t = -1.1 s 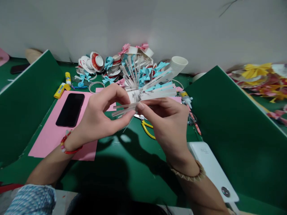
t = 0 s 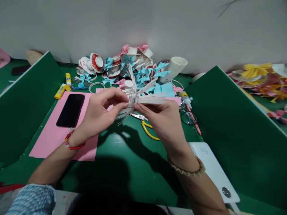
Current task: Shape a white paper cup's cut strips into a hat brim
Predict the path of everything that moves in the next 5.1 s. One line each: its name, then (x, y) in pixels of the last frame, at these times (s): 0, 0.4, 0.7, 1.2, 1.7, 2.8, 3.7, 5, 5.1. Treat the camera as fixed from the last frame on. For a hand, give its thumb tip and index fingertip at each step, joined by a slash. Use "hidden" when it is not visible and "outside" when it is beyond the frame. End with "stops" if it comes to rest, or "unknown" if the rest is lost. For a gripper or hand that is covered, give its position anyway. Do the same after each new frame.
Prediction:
white paper cup cut into strips: (133, 100) (132, 101) (127, 106) (130, 101) (129, 107) (135, 110) (136, 108) (134, 96) (134, 96)
left hand: (132, 104)/(129, 103) (132, 101)/(122, 99) (120, 99)/(117, 99) (122, 99)/(120, 90) (124, 100)/(118, 90) (131, 112)/(122, 90) (132, 110)/(121, 86) (137, 107)/(117, 83) (139, 110)/(118, 85)
right hand: (131, 107)/(132, 105) (142, 97)/(138, 101) (138, 101)/(138, 86) (140, 102)/(150, 76) (148, 97)/(159, 81) (141, 98)/(135, 100) (146, 97)/(138, 99) (141, 96)/(141, 98) (139, 97)/(138, 99)

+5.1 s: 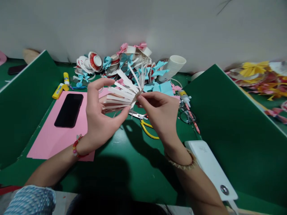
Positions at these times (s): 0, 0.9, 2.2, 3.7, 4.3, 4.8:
white paper cup cut into strips: (132, 96) (129, 95) (133, 107) (119, 117) (121, 91) (123, 92)
left hand: (137, 109)/(115, 84) (126, 96)/(113, 84) (130, 108)/(121, 93) (116, 107)/(114, 96) (128, 105)/(133, 103) (130, 106)/(134, 108)
right hand: (138, 97)/(136, 98) (134, 105)/(131, 109) (140, 97)/(137, 96) (128, 117)/(132, 117) (132, 104)/(131, 105) (133, 106)/(130, 108)

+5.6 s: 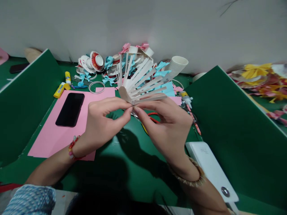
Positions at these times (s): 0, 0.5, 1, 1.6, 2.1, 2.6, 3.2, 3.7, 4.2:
white paper cup cut into strips: (129, 93) (128, 93) (127, 94) (131, 94) (130, 94) (132, 95) (134, 97) (131, 92) (121, 95)
left hand: (130, 109)/(136, 111) (132, 109)/(137, 113) (131, 111)/(137, 114) (133, 110)/(140, 110) (134, 111)/(138, 112) (132, 113)/(137, 115) (134, 108)/(134, 111) (131, 105)/(134, 105) (117, 101)/(119, 104)
right hand: (137, 107)/(131, 110) (137, 108)/(134, 110) (135, 109)/(135, 111) (136, 108)/(137, 109) (142, 110)/(135, 110) (139, 112)/(134, 114) (136, 105)/(144, 106) (141, 101)/(145, 104) (152, 118)/(156, 109)

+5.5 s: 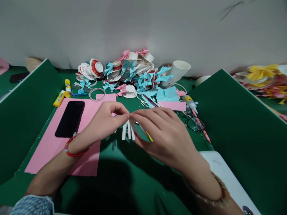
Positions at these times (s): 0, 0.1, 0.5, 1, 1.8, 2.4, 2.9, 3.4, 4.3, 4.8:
white paper cup cut into strips: (128, 124) (129, 125) (129, 126) (130, 129) (130, 128) (136, 124) (136, 115) (130, 114) (137, 115) (137, 116)
left hand: (128, 117)/(131, 121) (130, 118)/(132, 123) (132, 123)/(134, 127) (131, 123)/(132, 128) (132, 123)/(133, 128) (134, 121)/(135, 127) (135, 109)/(133, 115) (131, 109)/(137, 114) (140, 124)/(139, 111) (145, 115)/(136, 101)
right hand: (137, 127)/(132, 121) (136, 124)/(133, 122) (140, 122)/(138, 126) (138, 124)/(138, 128) (138, 122)/(138, 127) (138, 117)/(138, 122) unknown

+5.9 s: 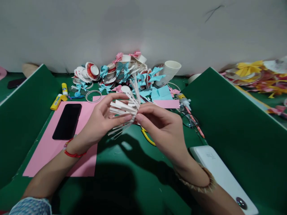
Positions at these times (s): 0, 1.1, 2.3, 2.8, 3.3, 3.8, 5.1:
white paper cup cut into strips: (130, 111) (129, 123) (130, 124) (135, 125) (135, 120) (133, 122) (127, 128)
left hand: (134, 117)/(129, 99) (134, 127)/(131, 113) (136, 124)/(132, 115) (139, 123)/(136, 120) (132, 114)/(133, 110) (131, 114)/(132, 114) (125, 123)/(132, 117)
right hand: (135, 115)/(135, 119) (136, 126)/(138, 132) (137, 125)/(135, 128) (132, 124)/(132, 108) (134, 112)/(134, 96) (129, 118)/(133, 108) (129, 119)/(129, 119)

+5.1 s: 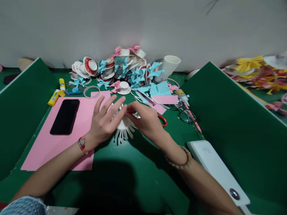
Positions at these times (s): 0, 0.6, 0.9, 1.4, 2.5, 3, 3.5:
white paper cup cut into strips: (124, 121) (124, 115) (124, 117) (123, 119) (124, 121) (125, 121) (124, 124)
left hand: (121, 117)/(128, 110) (120, 109)/(120, 110) (122, 111)/(120, 111) (121, 111)/(121, 113) (122, 112)/(123, 110) (121, 113)/(121, 116) (124, 115)/(122, 116)
right hand: (126, 112)/(126, 113) (131, 106)/(128, 104) (130, 109)/(128, 112) (128, 110)/(125, 106) (129, 111)/(127, 114) stops

